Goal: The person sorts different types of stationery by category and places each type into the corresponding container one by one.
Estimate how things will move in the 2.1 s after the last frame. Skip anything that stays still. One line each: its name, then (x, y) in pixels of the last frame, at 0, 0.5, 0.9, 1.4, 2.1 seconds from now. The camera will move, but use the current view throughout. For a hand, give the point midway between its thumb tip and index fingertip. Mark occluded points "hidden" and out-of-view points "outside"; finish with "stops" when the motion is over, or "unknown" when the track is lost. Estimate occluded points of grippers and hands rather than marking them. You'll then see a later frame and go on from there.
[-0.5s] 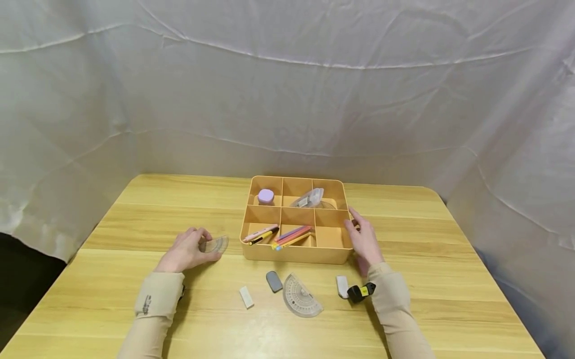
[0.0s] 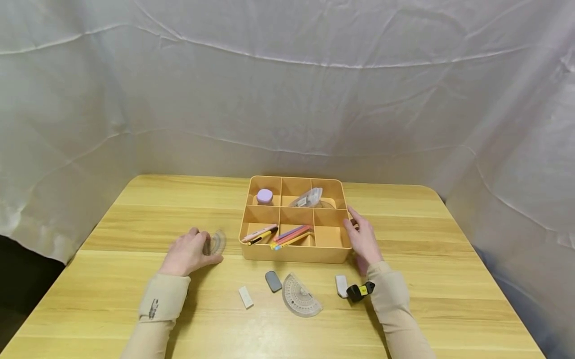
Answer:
clear plastic protractor: (215, 243) (215, 242) (215, 240) (215, 234) (227, 209)
left hand: (216, 253) (215, 254) (214, 252) (214, 239) (230, 206)

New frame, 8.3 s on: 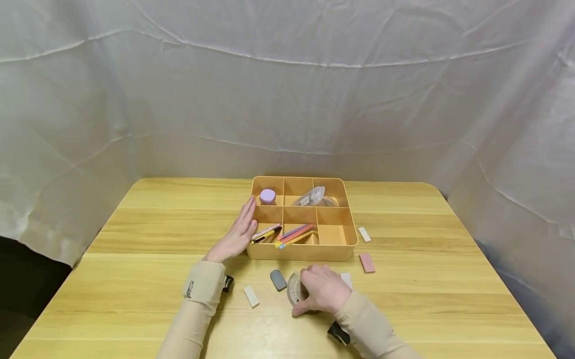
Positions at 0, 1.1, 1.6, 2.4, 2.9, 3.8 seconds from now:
gray-tinted plastic protractor: (298, 291) (298, 292) (298, 292) (300, 294) (323, 263) (340, 177)
right hand: (302, 305) (304, 303) (305, 301) (310, 298) (323, 266) (340, 179)

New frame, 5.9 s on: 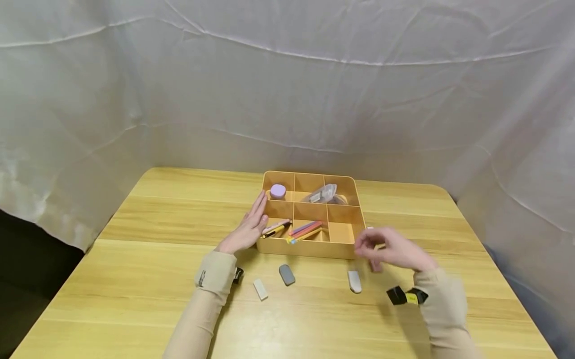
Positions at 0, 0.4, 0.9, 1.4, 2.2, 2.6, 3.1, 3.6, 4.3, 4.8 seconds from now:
small white eraser: (371, 230) (371, 230) (371, 230) (371, 230) (376, 237) (376, 236) (380, 232) (383, 230) (380, 219) (345, 223)
right hand: (358, 253) (371, 272) (381, 239) (377, 238) (374, 240) (374, 239) (381, 232) (386, 226) (382, 218) (341, 225)

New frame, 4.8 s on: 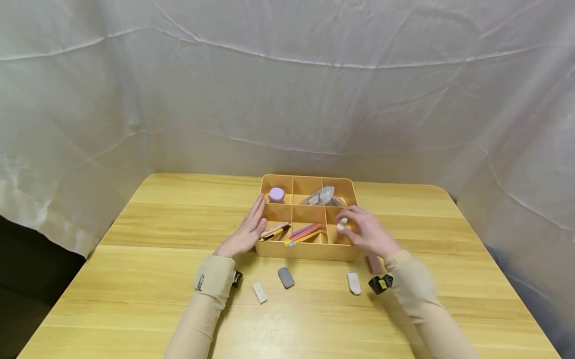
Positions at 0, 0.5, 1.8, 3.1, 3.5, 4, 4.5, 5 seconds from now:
small white eraser: (342, 224) (337, 230) (334, 237) stops
right hand: (338, 227) (334, 234) (347, 220) (379, 265) (379, 266) (378, 268) (379, 265) (377, 261)

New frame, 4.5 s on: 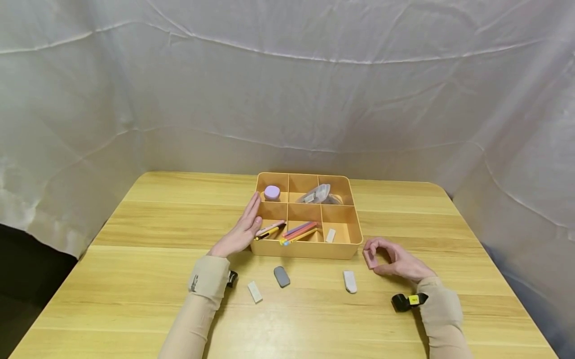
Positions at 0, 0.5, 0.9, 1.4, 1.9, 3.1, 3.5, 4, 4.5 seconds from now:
pink eraser: (370, 259) (370, 257) (372, 256) (372, 251) (373, 251) (368, 225) (352, 217) (339, 218) (337, 231)
right hand: (375, 264) (374, 260) (374, 256) (376, 247) (376, 246) (370, 223) (349, 215) (336, 219) (337, 229)

